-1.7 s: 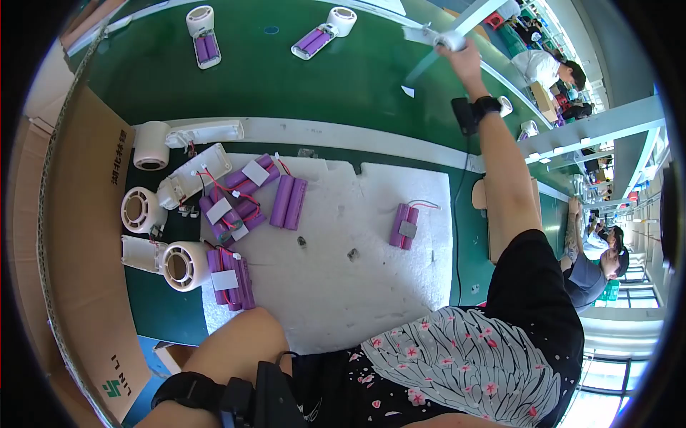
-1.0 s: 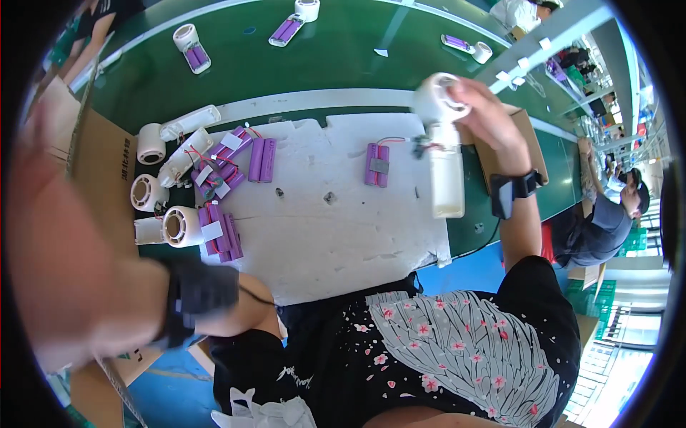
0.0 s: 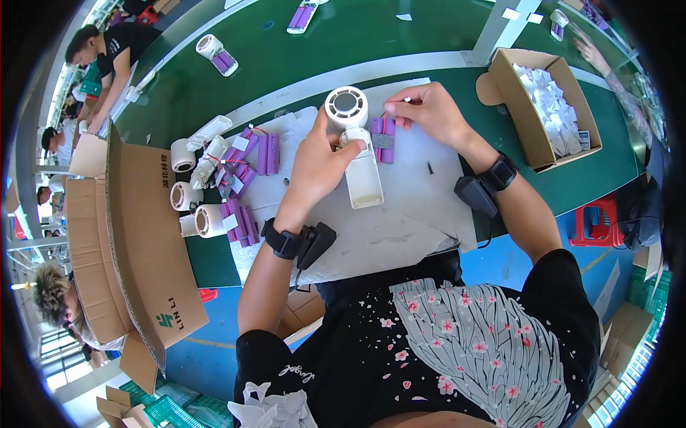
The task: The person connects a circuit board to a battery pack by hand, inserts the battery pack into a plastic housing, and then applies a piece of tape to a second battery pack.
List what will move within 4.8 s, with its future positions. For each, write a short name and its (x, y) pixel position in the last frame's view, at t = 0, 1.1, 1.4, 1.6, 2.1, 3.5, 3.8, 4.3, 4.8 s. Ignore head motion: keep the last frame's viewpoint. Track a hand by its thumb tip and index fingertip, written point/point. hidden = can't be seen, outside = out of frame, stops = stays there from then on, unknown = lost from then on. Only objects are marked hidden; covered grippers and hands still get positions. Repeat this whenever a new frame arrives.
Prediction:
white handheld fan housing: (357, 144) (373, 136) stops
purple battery pack: (384, 140) (405, 145) (402, 147) (399, 150) (399, 151) hidden (402, 145) stops
left hand: (363, 143)/(336, 101) (360, 155)/(361, 144) (366, 159)/(366, 144) (363, 161)/(366, 144) (352, 153)/(364, 143) (369, 148)/(367, 147) (366, 144)/(368, 144) (360, 156)/(364, 136) (358, 152)/(359, 128)
right hand: (387, 110)/(387, 110) (381, 155)/(381, 144) (380, 156)/(376, 147) (380, 159)/(375, 151) (380, 159)/(376, 150) (390, 153)/(381, 145) (380, 153)/(377, 143) (378, 155)/(374, 150) (379, 153)/(375, 148)

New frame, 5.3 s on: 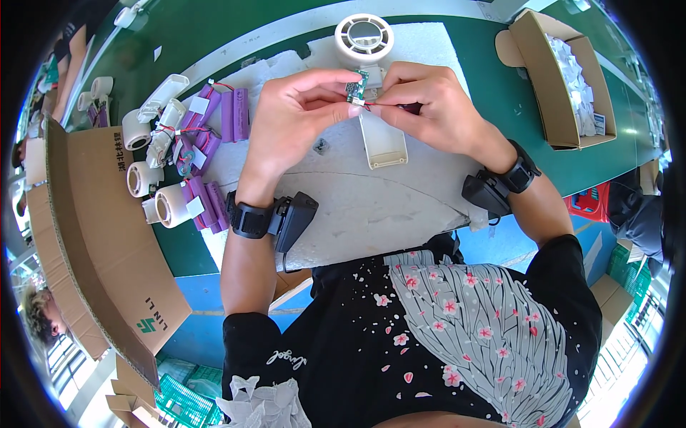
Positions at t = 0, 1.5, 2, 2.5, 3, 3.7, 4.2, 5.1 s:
purple battery pack: (412, 108) (411, 122) (411, 117) (408, 119) (411, 122) (409, 121) (411, 120) (436, 126)
small green circuit board: (357, 89) (375, 86) (377, 81) (371, 80) (372, 85) (372, 83) (370, 86) (371, 91)
left hand: (354, 108)/(360, 78) (355, 103)/(364, 81) (354, 101)/(361, 78) (363, 101)/(363, 75) (365, 105)/(368, 75) (367, 101)/(366, 74) (361, 101)/(372, 76) (358, 105)/(378, 78)
right hand: (382, 113)/(379, 107) (379, 98)/(366, 71) (380, 95)/(367, 66) (373, 91)/(368, 65) (381, 89)/(380, 73) (379, 84)/(376, 68) (381, 83)/(382, 70) (430, 139)/(398, 104)

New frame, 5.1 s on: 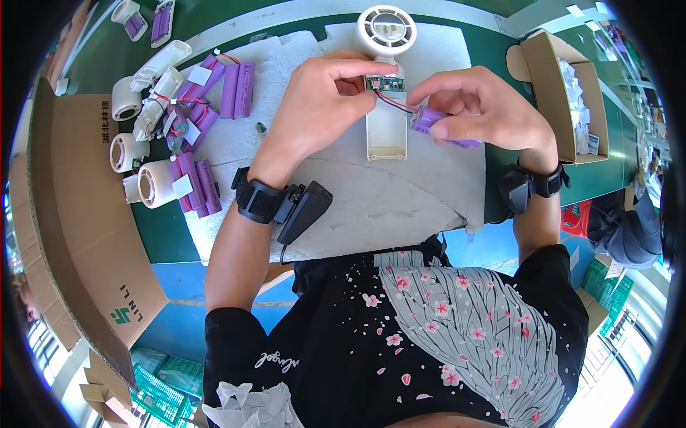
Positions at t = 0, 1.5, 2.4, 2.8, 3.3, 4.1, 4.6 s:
white handheld fan housing: (386, 88) (379, 76) (386, 81) (379, 75) (396, 82) outside outside
purple battery pack: (445, 127) (391, 127) (396, 122) (388, 118) (404, 128) outside outside
small green circuit board: (385, 83) (388, 77) (380, 81) (369, 79) (390, 89) hidden hidden
left hand: (369, 96)/(393, 72) (367, 84)/(386, 64) (373, 107)/(384, 69) (383, 116)/(384, 71) (392, 124)/(396, 77) outside (252, 106)/(248, 69)
right hand: (438, 139)/(410, 101) (401, 154)/(386, 102) (405, 149)/(407, 116) (392, 137)/(386, 86) (399, 114)/(401, 97) (380, 22)/outside outside

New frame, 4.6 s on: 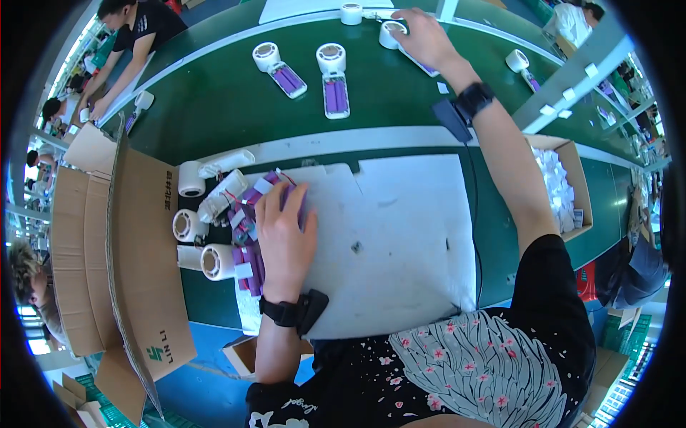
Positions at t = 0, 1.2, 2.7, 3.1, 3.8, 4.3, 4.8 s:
white handheld fan housing: (364, 14) (379, 147) (409, 213) stops
purple battery pack: (297, 203) (311, 201) (428, 227) (430, 227) (432, 237) (443, 229) (444, 232)
small green circuit board: hidden (360, 156) hidden (400, 221) (396, 220) (394, 220) (388, 216)
left hand: (304, 213)/(305, 185) (319, 202)/(301, 173) (400, 229)/(398, 215) (398, 231)/(407, 216) (400, 233)/(409, 223) (402, 236)/(404, 227) (406, 225)/(402, 222)
right hand: (390, 35)/(393, 16) (343, 113)/(357, 95) (411, 222)/(419, 214) (414, 225)/(419, 211) (417, 235)/(418, 223) (423, 223)/(424, 215) (417, 224)/(413, 214)

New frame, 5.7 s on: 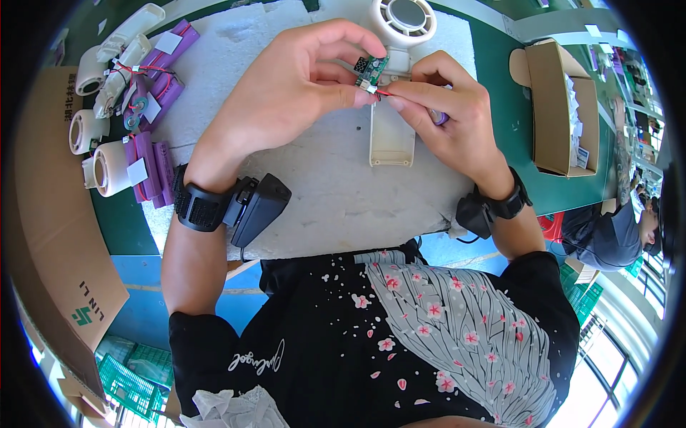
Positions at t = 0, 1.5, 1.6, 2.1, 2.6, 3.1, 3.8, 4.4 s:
white handheld fan housing: (397, 78) (397, 78) (397, 78) (397, 78) (397, 78) (394, 91) stops
small green circuit board: (371, 72) (401, 71) (400, 74) (400, 75) (401, 70) (397, 77) (396, 73) (395, 81)
left hand: (369, 97)/(383, 60) (378, 87)/(393, 58) (376, 87)/(387, 60) (364, 85)/(381, 66) (367, 82)/(382, 61) (379, 96)/(392, 62) (387, 88)/(410, 57) (380, 82)/(407, 68)
right hand: (394, 101)/(390, 88) (398, 92)/(404, 54) (397, 91)/(405, 55) (397, 89)/(403, 54) (398, 79)/(404, 51) (405, 83)/(411, 65) (408, 81)/(410, 66) (408, 90)/(414, 75)

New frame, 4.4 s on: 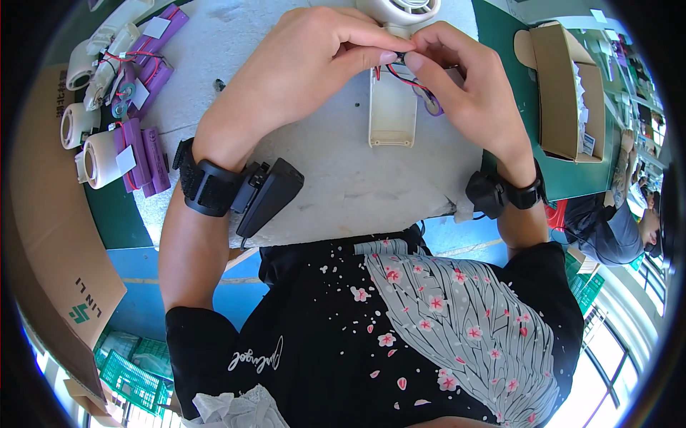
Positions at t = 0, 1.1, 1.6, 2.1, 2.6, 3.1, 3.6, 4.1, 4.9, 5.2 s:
white handheld fan housing: (393, 68) (373, 55) (372, 55) (373, 54) (372, 56) (374, 53) (376, 53) (377, 57) (372, 57) (372, 50)
purple battery pack: (437, 94) (430, 74) (429, 75) (428, 74) (428, 75) (428, 71) (428, 73) (444, 96) (407, 103) (387, 95)
small green circuit board: (397, 58) (373, 37) (373, 37) (373, 36) (374, 40) (375, 38) (377, 39) (376, 41) (389, 42) (387, 42)
white tape backing paper: hidden (441, 72) (442, 72) (441, 73) (441, 72) (484, 48) hidden hidden hidden hidden
left hand: (380, 59)/(409, 44) (364, 57)/(378, 31) (366, 56)/(381, 30) (361, 58)/(386, 28) (385, 53)/(396, 19) (363, 52)/(383, 25) (364, 53)/(384, 24) (366, 51)/(385, 24) (379, 47)/(402, 25) (378, 43)/(406, 24)
right hand: (410, 67)/(416, 52) (449, 89)/(447, 73) (452, 90)/(451, 76) (456, 85)/(451, 75) (454, 89)/(454, 80) (456, 74)/(453, 64) (416, 89)/(408, 34) (465, 127)/(411, 31) (425, 153)/(393, 62) (399, 135)/(382, 64)

